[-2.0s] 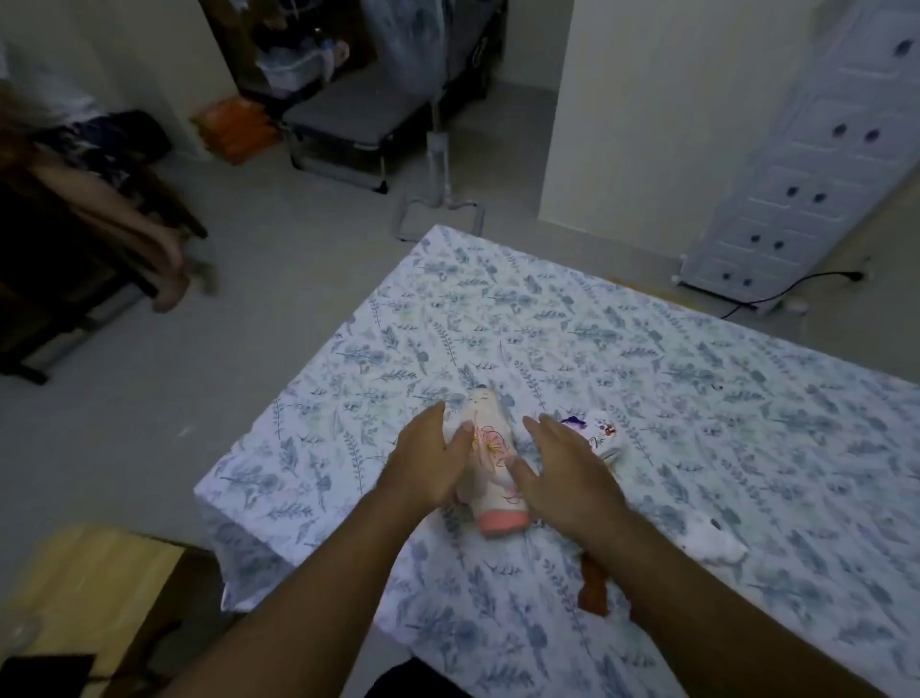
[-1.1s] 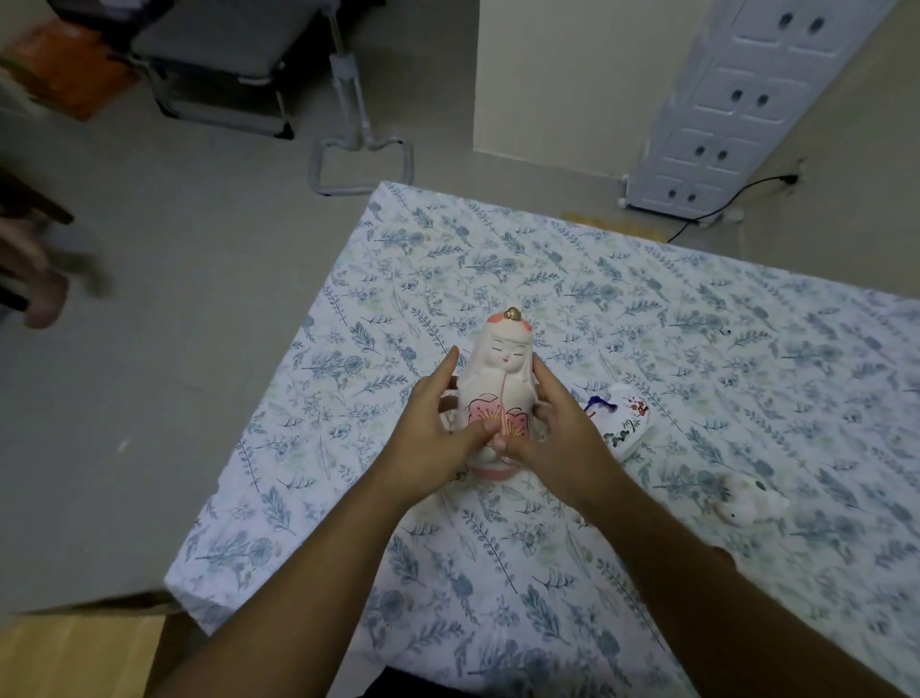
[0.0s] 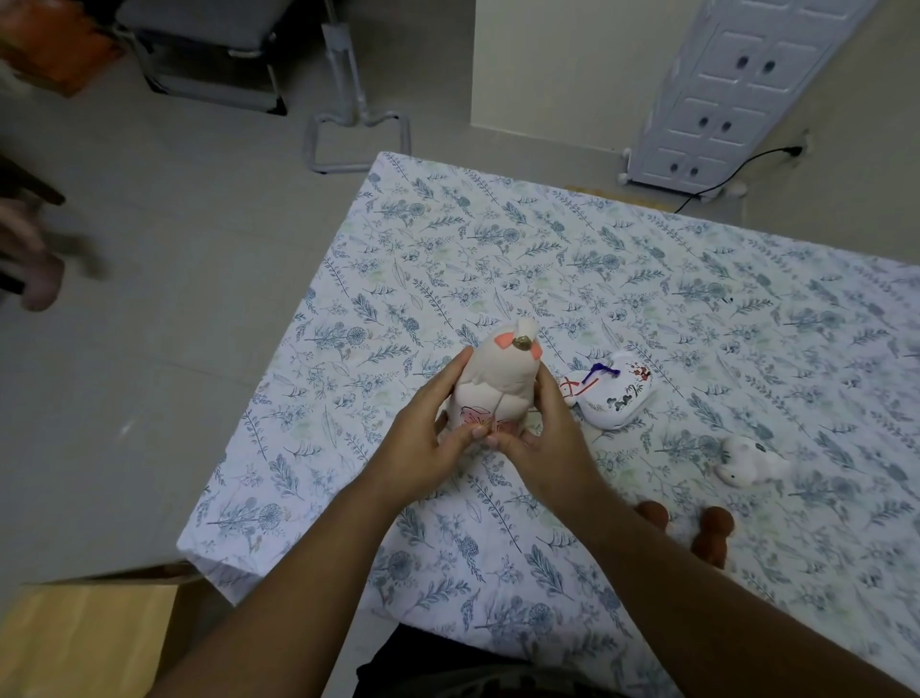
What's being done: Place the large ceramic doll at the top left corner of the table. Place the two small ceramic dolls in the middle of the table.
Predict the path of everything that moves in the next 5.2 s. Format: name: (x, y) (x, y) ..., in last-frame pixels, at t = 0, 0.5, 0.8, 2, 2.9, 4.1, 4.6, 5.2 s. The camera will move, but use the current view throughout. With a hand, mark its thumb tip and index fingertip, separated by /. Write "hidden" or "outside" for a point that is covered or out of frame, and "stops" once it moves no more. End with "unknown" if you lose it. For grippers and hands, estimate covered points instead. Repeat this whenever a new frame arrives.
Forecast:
white ceramic figurine with purple ribbon: (611, 390) (611, 390) (611, 390) (625, 389) (654, 400) (635, 382) stops
small white ceramic figurine: (749, 462) (749, 462) (749, 462) hidden (709, 418) (688, 416) (689, 415) (697, 418)
small brown figurine: (651, 515) (651, 515) (651, 515) (651, 515) (651, 515) (651, 515) (651, 515) (663, 535)
left hand: (479, 423)/(466, 353) (505, 443)/(466, 380) (637, 506)/(605, 437) (626, 401)/(598, 377) (656, 426)/(640, 368) (628, 417)/(633, 351) (629, 419)/(633, 353) (685, 513)/(665, 461)
right hand: (485, 439)/(506, 362) (554, 443)/(577, 379) (676, 471)/(688, 416) (707, 456)/(703, 408) (706, 435)/(720, 395) (686, 433)/(694, 383) (684, 435)/(696, 385) (715, 509)/(726, 469)

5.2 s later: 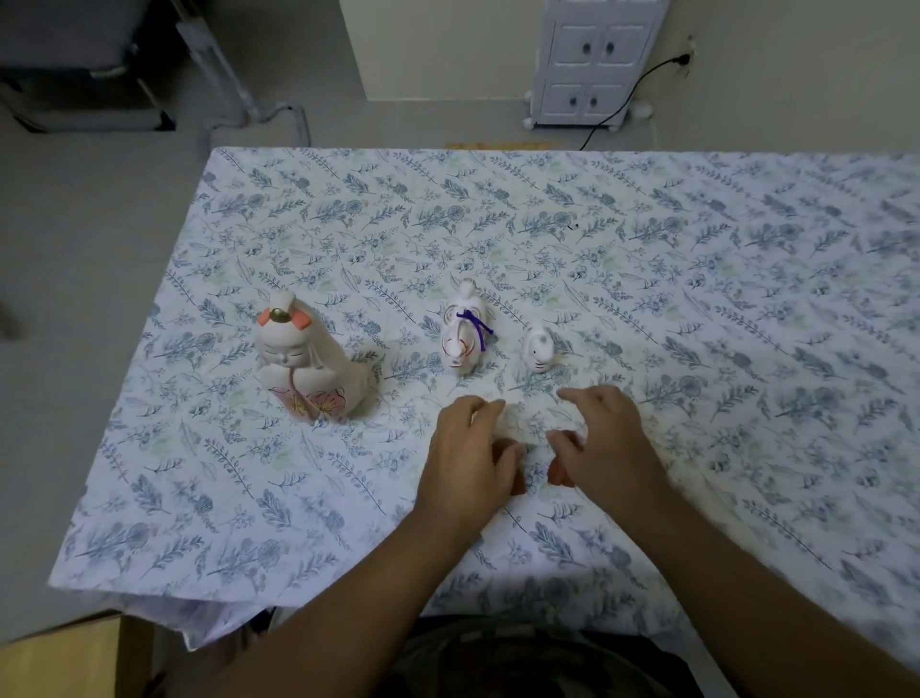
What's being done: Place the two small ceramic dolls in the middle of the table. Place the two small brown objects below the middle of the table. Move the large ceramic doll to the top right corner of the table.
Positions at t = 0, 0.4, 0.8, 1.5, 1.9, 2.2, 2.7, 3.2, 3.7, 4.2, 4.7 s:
large ceramic kimono doll: (308, 364) (308, 364) (308, 364) (308, 364) (308, 364) (308, 364) (308, 364) (308, 364) (311, 352) (458, 270) (828, 314)
small brown figurine: (512, 468) (512, 454) (502, 445) stops
small brown figurine: (561, 463) (563, 449) (557, 442) (555, 444) (549, 453) stops
left hand: (517, 443)/(497, 398) (533, 476)/(513, 446) (519, 455)/(513, 431) (505, 473)/(505, 457) (500, 468)/(503, 454) (500, 468)/(506, 459) (477, 476)/(449, 425) (292, 425)/(237, 367) (280, 381)/(269, 327) (402, 303)/(398, 196) outside
right hand: (551, 433)/(562, 392) (548, 476)/(554, 436) (554, 466)/(539, 433) (554, 458)/(540, 425) (554, 460)/(533, 441) (545, 473)/(529, 445) (514, 456)/(522, 401) (309, 414)/(346, 331) (271, 376)/(286, 310) (384, 287)/(446, 185) (904, 331)/outside

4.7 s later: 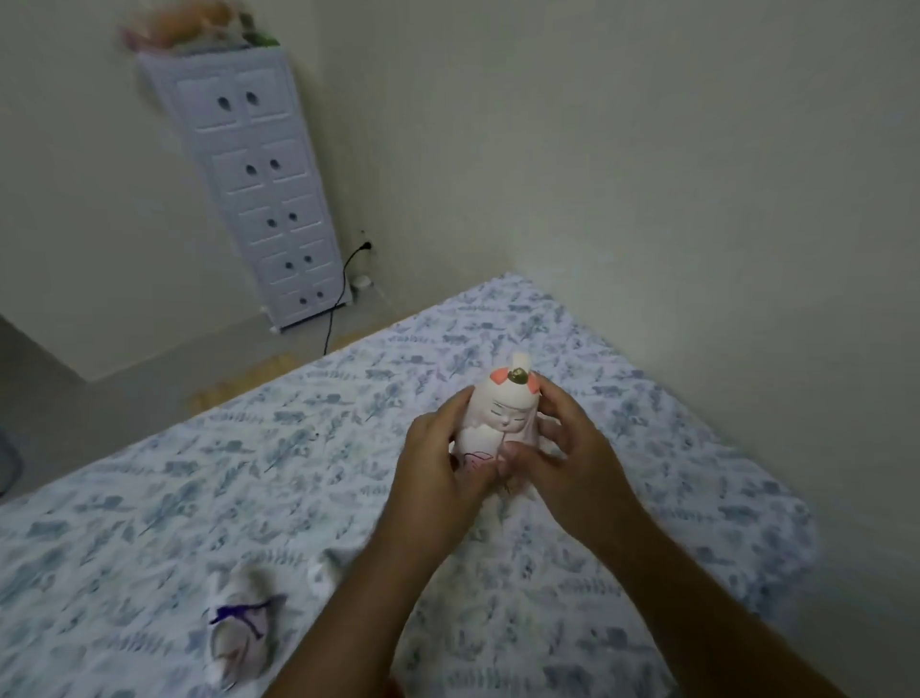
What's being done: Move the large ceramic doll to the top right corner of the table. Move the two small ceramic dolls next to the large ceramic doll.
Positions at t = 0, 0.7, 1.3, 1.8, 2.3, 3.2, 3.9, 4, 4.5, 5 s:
large ceramic kimono doll: (499, 423) (588, 305) (584, 307) (580, 303) stops
white ceramic figurine with purple ribbon: (239, 626) (239, 626) (239, 626) (239, 626) (239, 626) (246, 609) (456, 462) (497, 441) (607, 371) (609, 367)
small white ceramic figurine: (326, 573) (326, 573) (326, 573) (326, 573) (326, 573) (324, 587) (511, 460) (552, 444) (629, 396) (628, 396)
left hand: (515, 440)/(505, 387) (587, 321)/(596, 286) (579, 322)/(570, 280) (584, 320)/(570, 281) (542, 378)/(514, 340) (273, 643)/(199, 587) (455, 487)/(440, 436) (498, 459)/(490, 415) (610, 372)/(613, 357) (613, 372)/(606, 359)
right hand: (509, 444)/(529, 373) (581, 309)/(614, 282) (578, 325)/(602, 295) (578, 325)/(603, 297) (551, 366)/(558, 342) (319, 625)/(297, 555) (500, 487)/(506, 439) (544, 463)/(554, 420) (614, 400)/(631, 382) (614, 402)/(633, 386)

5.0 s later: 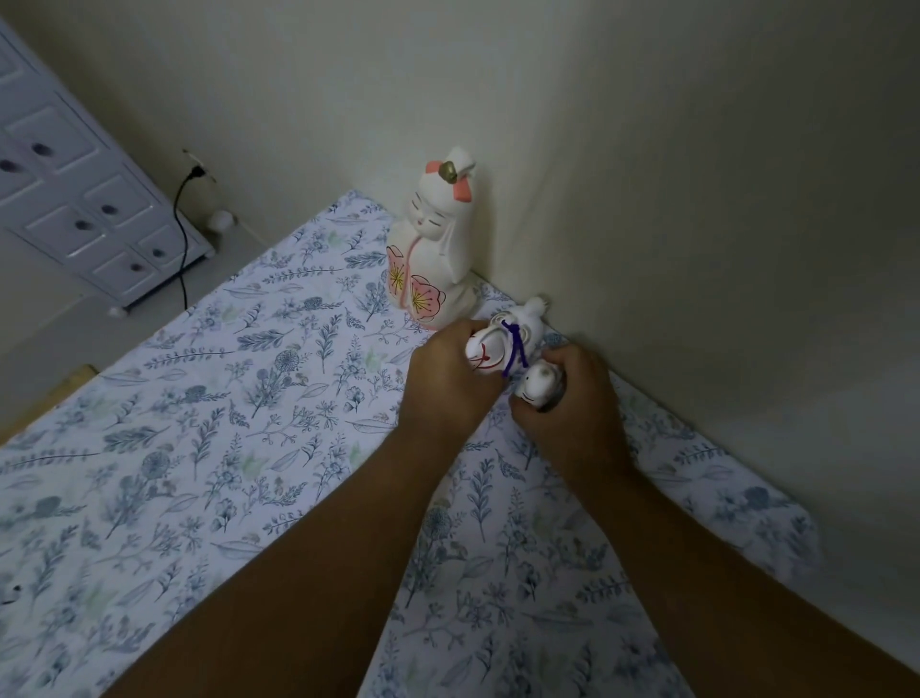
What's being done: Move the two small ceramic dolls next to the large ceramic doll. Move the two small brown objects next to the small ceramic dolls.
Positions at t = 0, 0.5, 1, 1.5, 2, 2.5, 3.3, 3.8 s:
small white ceramic figurine: (539, 383) (555, 400) stops
small brown figurine: hidden hidden hidden hidden hidden outside (619, 416) (604, 423)
small brown figurine: outside outside outside outside outside outside (657, 438) (654, 441)
left hand: (506, 362)/(492, 341) (506, 364)/(487, 330) (489, 411)/(461, 358) outside outside outside (622, 422)/(624, 411) (619, 443)/(627, 423)
right hand: (516, 404)/(541, 374) (529, 422)/(559, 395) (515, 435)/(560, 372) outside outside outside (659, 443)/(655, 416) (650, 451)/(657, 456)

